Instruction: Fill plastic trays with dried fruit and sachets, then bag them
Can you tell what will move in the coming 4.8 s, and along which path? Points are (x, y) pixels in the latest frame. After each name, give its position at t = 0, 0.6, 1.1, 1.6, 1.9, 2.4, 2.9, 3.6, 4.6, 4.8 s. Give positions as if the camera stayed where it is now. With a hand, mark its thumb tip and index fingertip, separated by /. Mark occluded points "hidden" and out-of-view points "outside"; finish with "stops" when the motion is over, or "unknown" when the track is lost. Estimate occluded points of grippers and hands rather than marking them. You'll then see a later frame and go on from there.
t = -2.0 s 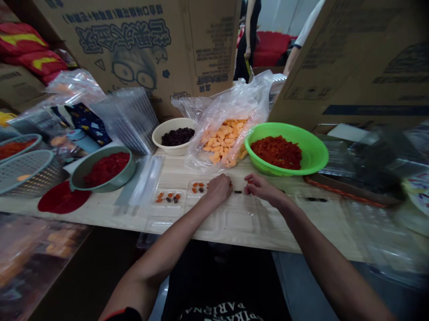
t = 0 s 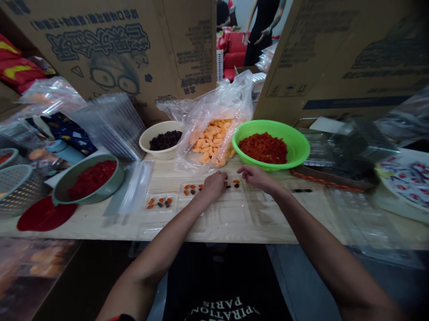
red dried fruit piece: hidden (261, 174) (251, 181) stops
left hand: (225, 183)/(226, 179) (226, 178)/(228, 178) (239, 178)/(244, 176) (249, 181)/(251, 183) (234, 171)/(239, 169) (249, 178)/(245, 179) (251, 181)/(250, 181) (253, 185)/(251, 186) (252, 175)/(255, 176) (244, 177)/(246, 178)
right hand: (248, 178)/(237, 174) (270, 187)/(254, 175) (278, 172)/(262, 165) (264, 159)/(261, 157) (265, 160)/(261, 161) (275, 153)/(268, 153) (259, 162)/(254, 158) (266, 183)/(262, 183) unknown

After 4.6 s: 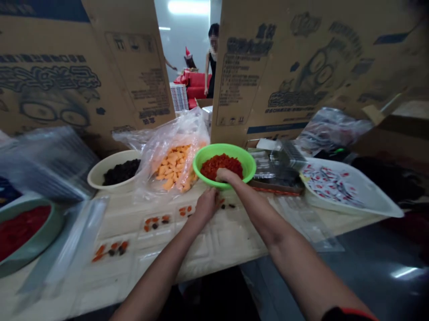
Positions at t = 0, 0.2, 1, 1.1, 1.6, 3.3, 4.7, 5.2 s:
left hand: (214, 196)/(217, 196) (206, 200)/(209, 199) (228, 216)/(225, 203) (231, 218)/(226, 201) (229, 204)/(231, 207) (262, 193)/(262, 191) (244, 202)/(247, 207) unknown

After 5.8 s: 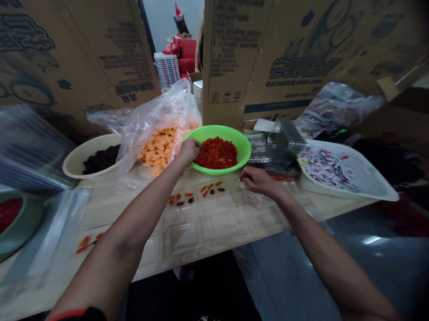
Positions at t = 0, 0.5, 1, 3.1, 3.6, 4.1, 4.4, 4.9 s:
bunch of white and red sachets: hidden hidden hidden hidden hidden (173, 208) (145, 221) (151, 213)
left hand: (200, 150)/(202, 149) (233, 182)/(234, 178) (237, 185)/(242, 183) unknown
right hand: (246, 178)/(241, 179) (257, 190)/(247, 184) (266, 193)/(254, 185) unknown

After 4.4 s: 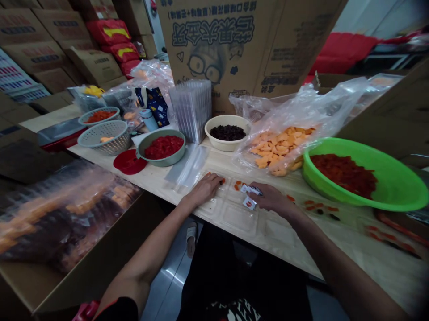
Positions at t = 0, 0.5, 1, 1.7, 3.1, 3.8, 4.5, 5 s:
bunch of white and red sachets: (251, 195) (249, 191) (274, 195) (259, 190) (252, 188) (252, 188) (248, 188) hidden
left hand: (220, 185)/(225, 183) (221, 180)/(225, 182) (224, 175)/(224, 176) (250, 197)/(248, 190) (203, 185)/(204, 178) (202, 184)/(200, 180) (209, 178)/(214, 177) (240, 183)/(246, 182)
right hand: (248, 192)/(247, 194) (260, 189)/(257, 181) (241, 187)/(242, 183) (286, 207)/(280, 207) (293, 188)/(288, 179) (268, 194)/(263, 186) (258, 189)/(251, 184) (273, 187)/(264, 179)

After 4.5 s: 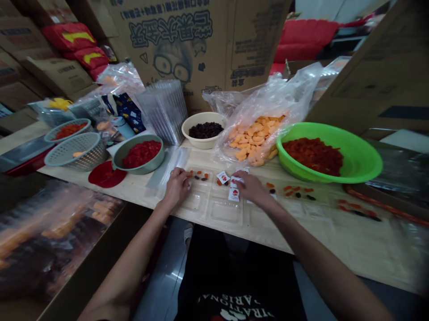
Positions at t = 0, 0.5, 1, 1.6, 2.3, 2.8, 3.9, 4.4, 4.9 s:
white and red sachet: (223, 177) (225, 177) (204, 187) (203, 183) (201, 179) stops
white and red sachet: hidden hidden (243, 173) (243, 173) (245, 169) (321, 209) (316, 211) stops
white and red sachet: hidden hidden hidden hidden hidden (247, 173) (313, 184) (335, 203) (358, 222)
left hand: (190, 178)/(195, 176) (221, 179)/(227, 177) (195, 193)/(204, 188) (214, 182)/(215, 175) (241, 166)/(241, 165) (315, 208)/(319, 204) (313, 186)/(311, 186) (366, 243)/(371, 230) (383, 270)/(374, 235)
right hand: (238, 182)/(231, 178) (252, 178)/(243, 171) unknown

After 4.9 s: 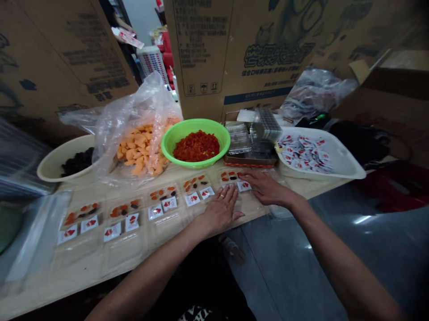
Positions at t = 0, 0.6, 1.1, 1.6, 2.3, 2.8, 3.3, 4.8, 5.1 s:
white and red sachet: (244, 185) hidden hidden hidden hidden hidden (219, 199) stops
orange dried fruit slices: hidden hidden (114, 155) (78, 184) outside (32, 282) hidden (32, 278) (32, 278)
orange dried fruit slices: hidden hidden hidden (142, 135) (71, 246) (60, 266) stops
left hand: (242, 214)/(237, 191) (150, 164)/(156, 159) (119, 158)/(119, 151) (78, 176)/(83, 169) outside (41, 275)/(52, 264) (40, 263)/(55, 249) (83, 269)/(95, 255) (94, 284)/(109, 263)
right hand: (250, 190)/(236, 177) (217, 187)/(206, 176) (135, 142)/(134, 135) (142, 138)/(142, 134) (80, 242)/(88, 239) (77, 250)/(73, 251) (103, 211)/(99, 210) (124, 248)/(121, 242) (137, 256)/(124, 259)

